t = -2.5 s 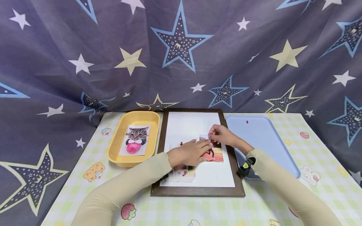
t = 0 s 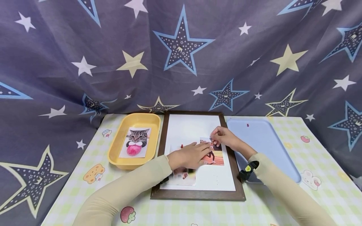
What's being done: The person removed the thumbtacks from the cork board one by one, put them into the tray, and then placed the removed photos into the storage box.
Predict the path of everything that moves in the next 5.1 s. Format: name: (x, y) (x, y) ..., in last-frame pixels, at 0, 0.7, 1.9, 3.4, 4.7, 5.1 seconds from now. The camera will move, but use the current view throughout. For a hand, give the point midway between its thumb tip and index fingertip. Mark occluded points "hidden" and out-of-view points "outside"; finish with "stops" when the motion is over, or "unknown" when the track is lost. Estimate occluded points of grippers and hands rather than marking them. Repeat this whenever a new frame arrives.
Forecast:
red thumbtack: (211, 139) (214, 132) (247, 120) (239, 127) stops
right hand: (206, 136) (209, 132) (241, 119) (233, 128) stops

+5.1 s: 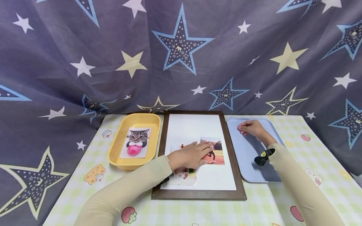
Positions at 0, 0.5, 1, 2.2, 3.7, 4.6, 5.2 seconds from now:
right hand: (233, 127) (233, 127) (233, 127) (219, 123) (211, 132) stops

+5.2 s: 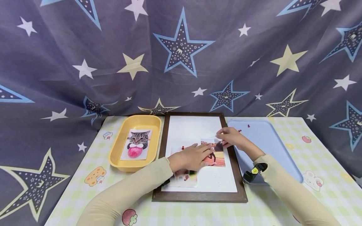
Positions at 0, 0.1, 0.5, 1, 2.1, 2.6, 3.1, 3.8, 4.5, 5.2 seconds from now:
photo of a runner on a track: (213, 153) (213, 153) (213, 153) (213, 152) (213, 152) (212, 151) (213, 151) (210, 146) (202, 135) (194, 127)
right hand: (212, 135) (213, 136) (215, 140) (217, 143) (215, 143) (214, 144) (214, 145) (213, 141) (206, 131) (198, 123)

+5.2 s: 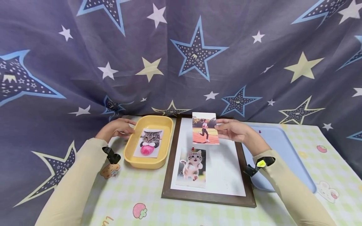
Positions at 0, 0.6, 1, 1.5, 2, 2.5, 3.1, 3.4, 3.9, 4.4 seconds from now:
photo of a runner on a track: (205, 129) (185, 126) (176, 125) (167, 125) (163, 129) (158, 133) (153, 137) stops
right hand: (209, 125) (190, 122) (181, 121) (172, 121) (167, 124) (160, 127) (156, 129) stops

